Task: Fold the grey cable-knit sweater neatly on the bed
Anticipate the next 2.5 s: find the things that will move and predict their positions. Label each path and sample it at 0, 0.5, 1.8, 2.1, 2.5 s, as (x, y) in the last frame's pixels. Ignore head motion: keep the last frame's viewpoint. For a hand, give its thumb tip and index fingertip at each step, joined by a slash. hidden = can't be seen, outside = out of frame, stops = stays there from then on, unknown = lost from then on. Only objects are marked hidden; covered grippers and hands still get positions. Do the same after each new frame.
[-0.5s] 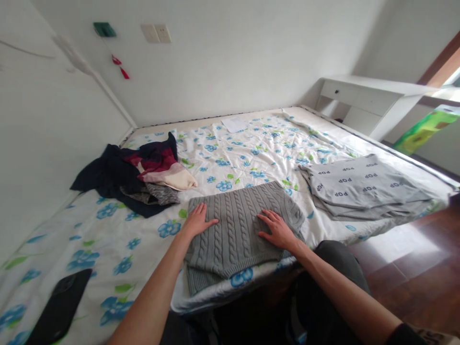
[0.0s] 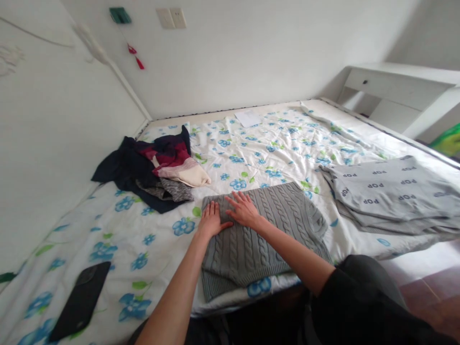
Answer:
left hand: (231, 221)/(216, 203) (232, 220)/(216, 202) (221, 211)/(216, 202) (199, 205)/(202, 196) (198, 201)/(198, 198)
right hand: (228, 212)/(227, 197) (266, 202)/(265, 191) unknown

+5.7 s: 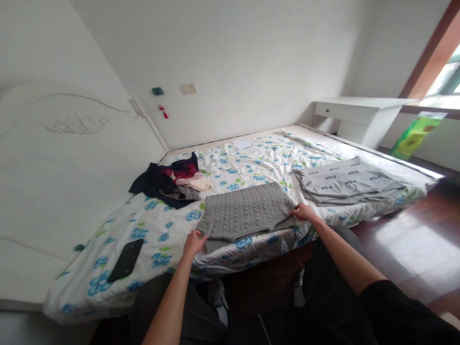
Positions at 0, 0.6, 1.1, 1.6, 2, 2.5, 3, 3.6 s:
grey cable-knit sweater: (245, 211) (244, 209) (245, 208) (244, 210) (244, 213) (244, 216) (249, 218) (247, 220)
right hand: (290, 213)/(293, 212) (277, 231)/(271, 222) (278, 225)/(274, 222) (267, 229)/(269, 230) (269, 228)/(269, 231) (254, 209)/(254, 202) (223, 206)/(224, 199) (272, 188)/(271, 184)

